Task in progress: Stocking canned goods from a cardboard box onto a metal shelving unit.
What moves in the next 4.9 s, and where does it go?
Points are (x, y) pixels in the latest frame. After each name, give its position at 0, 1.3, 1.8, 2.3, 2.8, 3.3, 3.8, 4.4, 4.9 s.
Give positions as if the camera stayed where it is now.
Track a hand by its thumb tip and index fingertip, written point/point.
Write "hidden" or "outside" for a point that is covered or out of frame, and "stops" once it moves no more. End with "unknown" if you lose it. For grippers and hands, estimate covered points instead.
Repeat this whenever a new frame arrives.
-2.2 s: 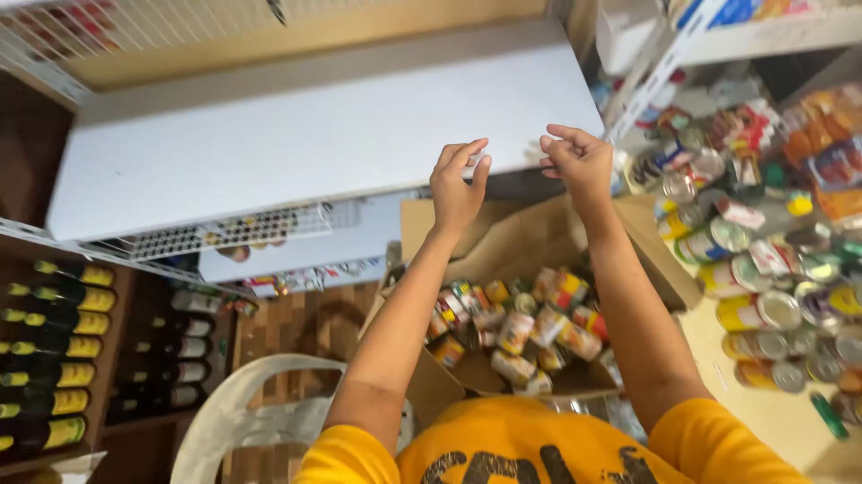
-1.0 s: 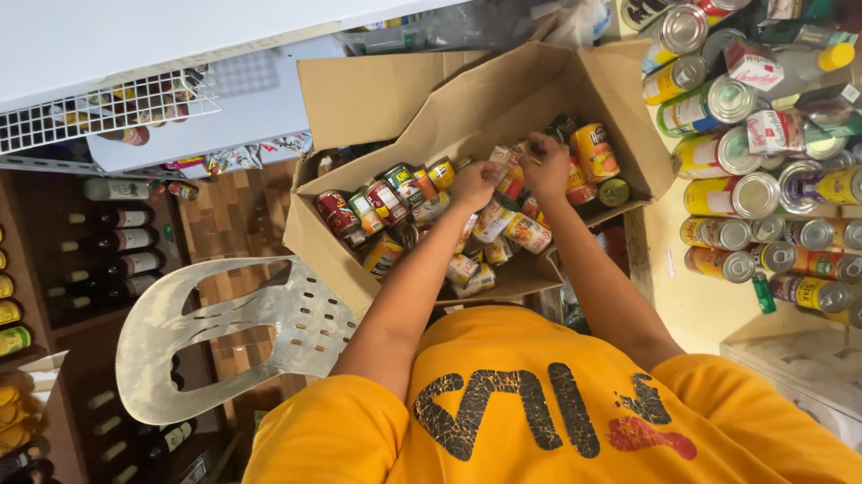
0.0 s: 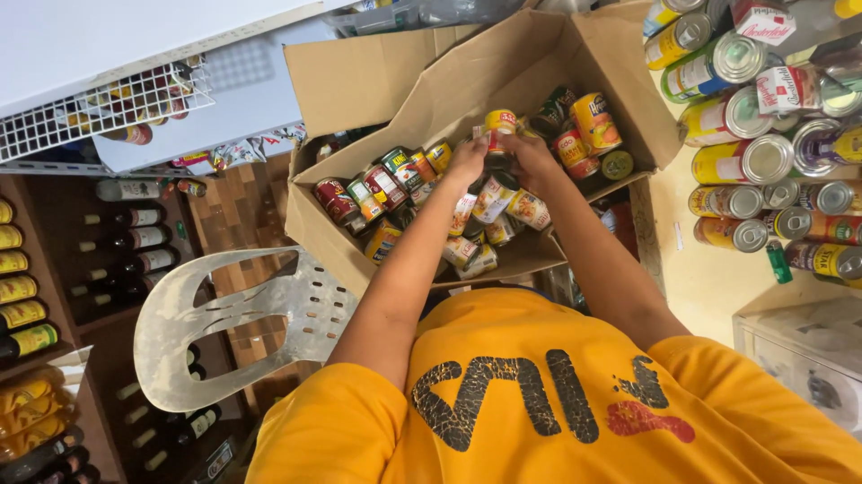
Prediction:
yellow and red 555 sardines can: (500, 136) (476, 113) (407, 64) outside hidden hidden hidden hidden hidden
left hand: (486, 138)/(494, 141) (485, 113)/(471, 93) (427, 61)/(411, 21) outside unknown
right hand: (502, 135)/(496, 141) (489, 117)/(483, 81) (430, 63)/(424, 6) outside unknown

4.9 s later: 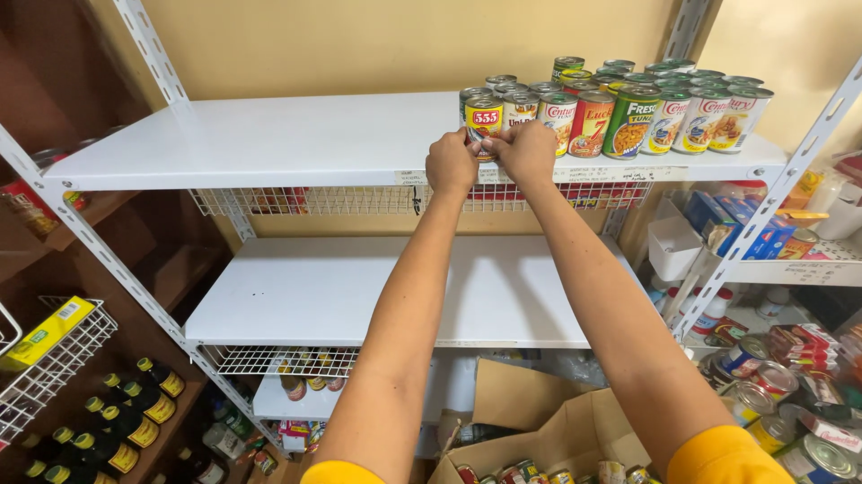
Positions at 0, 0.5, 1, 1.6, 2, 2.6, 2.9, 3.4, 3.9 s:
left hand: (478, 144)/(470, 139) (475, 140)/(466, 135) (494, 242)/(491, 219) (581, 450)/(578, 443) outside outside outside outside outside
right hand: (485, 141)/(502, 147) (484, 138)/(503, 144) (535, 231)/(539, 220) (610, 447)/(609, 441) outside/(617, 483) outside/(622, 483) outside/(624, 481) outside/(621, 473) (616, 483)/(622, 475)

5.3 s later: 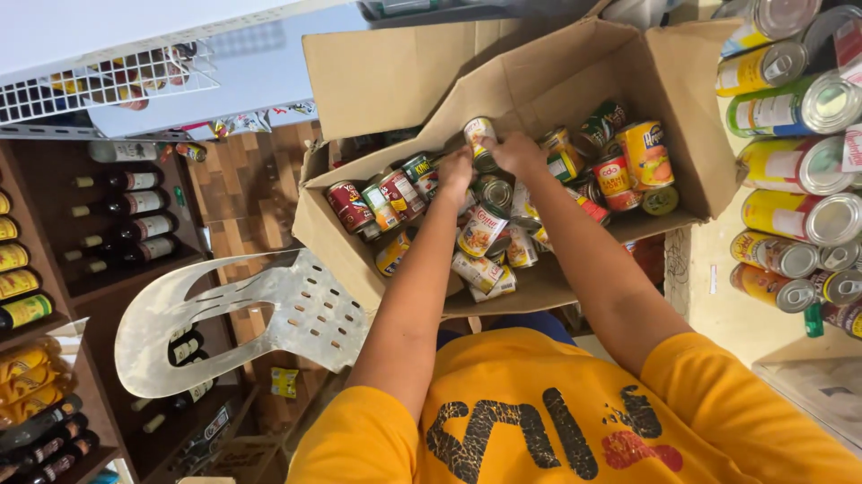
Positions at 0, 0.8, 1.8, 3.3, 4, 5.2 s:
white Century tuna can: (481, 140) (492, 143) (367, 80) hidden hidden hidden
left hand: (468, 149)/(477, 154) (492, 152)/(479, 138) (371, 95)/(350, 62) unknown
right hand: (479, 140)/(500, 141) (494, 151)/(499, 140) (382, 89)/(382, 71) unknown

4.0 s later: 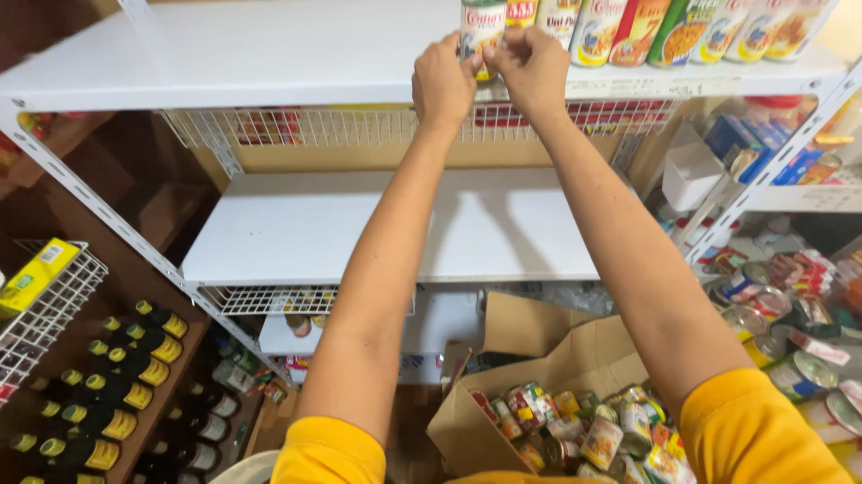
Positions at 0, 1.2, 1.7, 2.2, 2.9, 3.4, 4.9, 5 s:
dark red Young's Town sardines can: (523, 407) (523, 407) (523, 407) (523, 407) (526, 413) (529, 417) (533, 389) (528, 379)
left hand: (479, 54)/(457, 28) (477, 51)/(462, 31) (479, 60)/(454, 24) (552, 237)/(547, 218) (538, 417)/(536, 402) (521, 447)/(515, 429) (533, 401)/(523, 391) (527, 392)/(517, 378)
right hand: (488, 48)/(508, 41) (487, 48)/(499, 53) (504, 63)/(514, 55) (593, 235)/(599, 222) (581, 389)/(580, 381) (545, 438)/(547, 404) (544, 401)/(537, 390) (540, 391)/(532, 378)

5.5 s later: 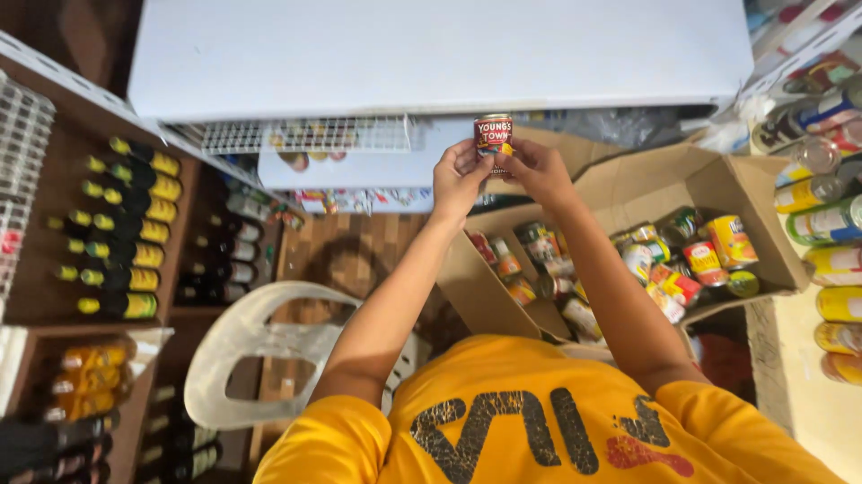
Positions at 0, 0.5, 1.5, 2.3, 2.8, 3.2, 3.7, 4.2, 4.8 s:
dark red Young's Town sardines can: (493, 142) outside outside outside outside outside outside hidden hidden
left hand: (490, 157)/(478, 140) outside outside outside outside outside outside (503, 88)/(503, 66) (537, 271)/(537, 266)
right hand: (501, 157)/(498, 144) outside outside outside outside outside outside (566, 110)/(559, 101) (605, 242)/(603, 238)

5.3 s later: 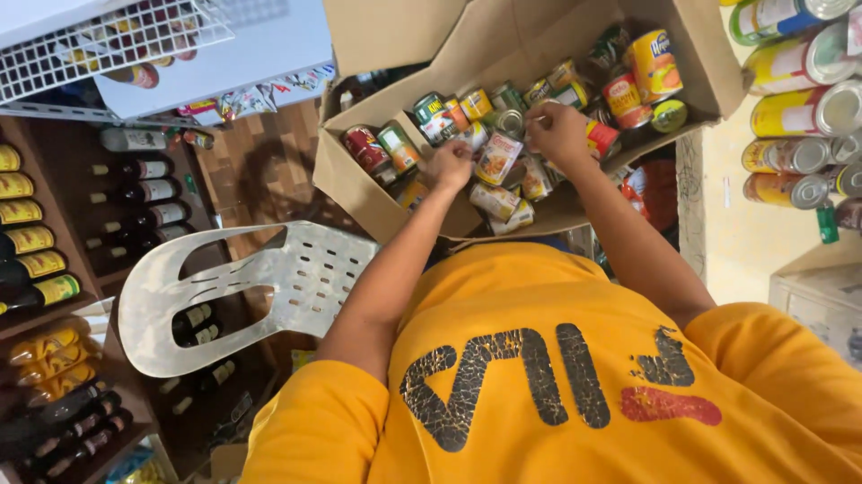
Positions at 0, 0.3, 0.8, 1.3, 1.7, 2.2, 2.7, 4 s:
white Century tuna can with green rim: (497, 159) (492, 155) (497, 148) (500, 145) (495, 103) outside hidden hidden
left hand: (469, 150)/(468, 149) (466, 145)/(466, 137) (480, 158)/(479, 140) (489, 158)/(481, 138) (488, 115)/(480, 99) outside unknown
right hand: (532, 124)/(529, 118) (510, 181)/(510, 171) (498, 162)/(507, 162) (497, 151)/(498, 152) (496, 105)/(493, 104) outside unknown

